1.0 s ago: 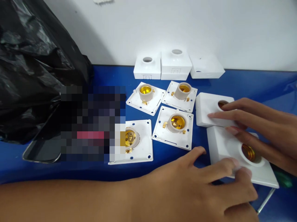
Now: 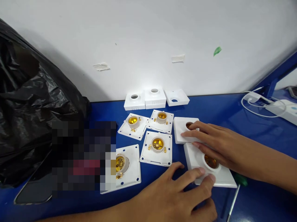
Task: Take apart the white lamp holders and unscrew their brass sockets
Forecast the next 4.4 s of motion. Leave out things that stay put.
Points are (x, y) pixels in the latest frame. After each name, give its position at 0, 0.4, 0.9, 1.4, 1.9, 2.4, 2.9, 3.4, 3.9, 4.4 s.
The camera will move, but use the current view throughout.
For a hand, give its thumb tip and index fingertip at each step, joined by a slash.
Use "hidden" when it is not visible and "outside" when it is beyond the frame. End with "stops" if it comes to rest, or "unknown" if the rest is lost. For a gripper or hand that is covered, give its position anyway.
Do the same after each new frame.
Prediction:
white base plate with brass socket: (157, 148) (157, 148) (157, 148) (157, 148) (157, 148) (156, 150) (166, 148) (169, 167) (174, 171) (172, 164)
white square lamp holder cover: (176, 97) (176, 97) (176, 97) (176, 97) (176, 97) (176, 97) (176, 97) (176, 97) (174, 98) (191, 96)
left hand: (203, 210)/(208, 201) (204, 209)/(205, 200) (204, 205)/(204, 198) (203, 200)/(202, 200) (197, 192)/(202, 193) (199, 196)/(187, 205) (192, 198)/(173, 199) (197, 179)/(199, 165) outside/(192, 146) outside/(189, 136)
right hand: (198, 146)/(181, 138) (197, 145)/(181, 140) (195, 144)/(180, 140) (192, 141)/(180, 139) (188, 136)/(181, 134) (158, 160)/(151, 144) (174, 150)/(167, 132) (185, 198)/(176, 166) (183, 106)/(177, 101) (205, 94)/(196, 87)

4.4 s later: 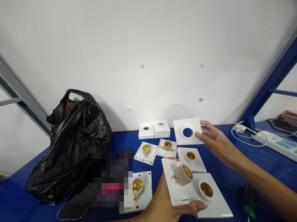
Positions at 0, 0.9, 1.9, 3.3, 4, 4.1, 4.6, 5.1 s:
white base plate with brass socket: (181, 180) (181, 192) (180, 196) (173, 170) (177, 163) (177, 164) (178, 167) (184, 163)
white square lamp holder cover: (187, 131) (188, 155) (187, 172) (181, 159) (183, 160) stops
left hand: (211, 210)/(190, 159) (214, 208)/(194, 161) (208, 215)/(177, 150) (201, 180)/(177, 145) (201, 182)/(188, 151) (200, 180)/(187, 153) (202, 184)/(192, 166) (192, 172)/(184, 162)
right hand: (195, 131)/(190, 125) (203, 186)/(184, 141) (186, 201)/(180, 150) (187, 180)/(177, 146) (188, 180)/(179, 146) (188, 179)/(180, 147) (188, 183)/(180, 149) (194, 177)/(180, 150)

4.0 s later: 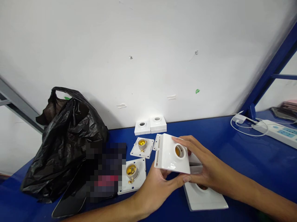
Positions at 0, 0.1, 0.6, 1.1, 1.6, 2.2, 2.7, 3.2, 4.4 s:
white base plate with brass socket: (170, 157) (170, 158) (170, 161) (177, 156) (179, 161) (176, 163) (182, 161) (187, 165) (178, 150)
white square lamp holder cover: (175, 154) (175, 155) (174, 156) (176, 156) (177, 157) (175, 158) (178, 154) (182, 160) (178, 151)
left hand: (192, 175)/(181, 145) (191, 174)/(180, 146) (192, 178)/(184, 159) (183, 166)/(177, 156) (189, 166)/(180, 150) (186, 162)/(183, 152) (186, 165)/(185, 151) (175, 164)/(178, 150) (169, 155)/(170, 151)
right hand: (181, 173)/(171, 140) (180, 172)/(172, 140) (181, 176)/(171, 142) (188, 170)/(171, 144) (185, 145)/(177, 138) (188, 152)/(178, 146) (187, 147)/(179, 137) (190, 149)/(179, 137) (180, 165)/(178, 143)

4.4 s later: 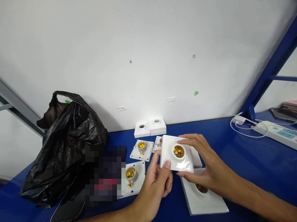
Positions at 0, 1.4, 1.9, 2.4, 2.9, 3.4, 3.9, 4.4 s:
white base plate with brass socket: (178, 152) hidden (167, 173) stops
white base plate with brass socket: (158, 144) (158, 144) (158, 144) (158, 144) (163, 144) (162, 142) (165, 148) (169, 147)
white square lamp holder cover: (177, 154) (174, 175) (170, 181) stops
white square lamp holder cover: (157, 125) (157, 125) (157, 125) (178, 113) (174, 106) (187, 122) (191, 121) (187, 129)
left hand: (168, 158)/(169, 154) (175, 178)/(175, 185) (152, 151)/(155, 151) (162, 153)/(169, 134) (163, 154)/(166, 136) (164, 148)/(165, 131) (172, 150)/(162, 133) (175, 150)/(161, 136)
right hand: (180, 167)/(177, 145) (180, 155)/(175, 150) (161, 135)/(156, 122) (173, 121)/(178, 119) (168, 116)/(174, 113) (181, 130)/(184, 129) (186, 125)/(187, 125) (181, 140)/(182, 132)

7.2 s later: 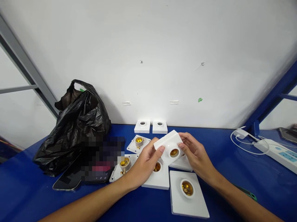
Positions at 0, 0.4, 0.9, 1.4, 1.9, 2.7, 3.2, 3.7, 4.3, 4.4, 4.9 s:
white base plate with brass socket: (173, 151) (176, 141) (169, 134) (168, 134) (163, 141) hidden hidden hidden hidden hidden hidden
white base plate with brass socket: (139, 144) (139, 144) (139, 144) (139, 144) (142, 144) (166, 153) (152, 142) (148, 142) (158, 140) stops
white square lamp holder cover: (170, 148) (173, 141) (169, 137) (167, 136) (164, 143) (166, 146) (167, 147) (167, 147) hidden hidden hidden
white square lamp holder cover: (160, 126) (160, 126) (160, 126) (160, 126) (160, 126) (160, 126) (160, 126) (169, 121) (178, 131) (177, 133) (170, 134)
left hand: (165, 145)/(165, 150) (175, 153)/(170, 147) (164, 140)/(157, 133) (164, 141)/(158, 134) (146, 140)/(143, 139) (152, 136)/(155, 139) (146, 134)/(156, 137) (144, 135)/(154, 138) (150, 136)/(158, 138) (150, 136)/(158, 138) (153, 134)/(159, 138)
right hand: (178, 142)/(174, 138) (182, 135)/(180, 133) (177, 136)/(175, 131) (177, 137)/(173, 136) (172, 144)/(168, 142) (176, 139)/(170, 141) (166, 132)/(165, 129) (168, 121)/(169, 121) (190, 130)/(179, 133) (185, 133)/(179, 133) (174, 147)/(176, 141)

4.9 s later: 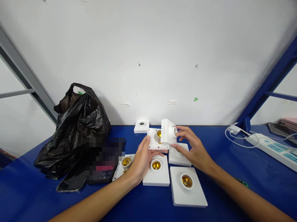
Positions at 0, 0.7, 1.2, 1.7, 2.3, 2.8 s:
white base plate with brass socket: (157, 139) (159, 142) (157, 146) (154, 143) (152, 152) (152, 154)
white square lamp holder cover: (169, 132) (172, 131) (166, 140) (165, 139) (162, 144) (166, 148)
left hand: (153, 133)/(158, 137) (154, 134)/(160, 140) (154, 134)/(159, 135) (153, 132)/(160, 139) (157, 137)/(169, 147) (153, 136)/(172, 141)
right hand: (173, 144)/(175, 139) (174, 141)/(176, 138) (170, 149)/(171, 146) (168, 148)/(169, 146) (171, 156)/(163, 145) (166, 164)/(167, 153)

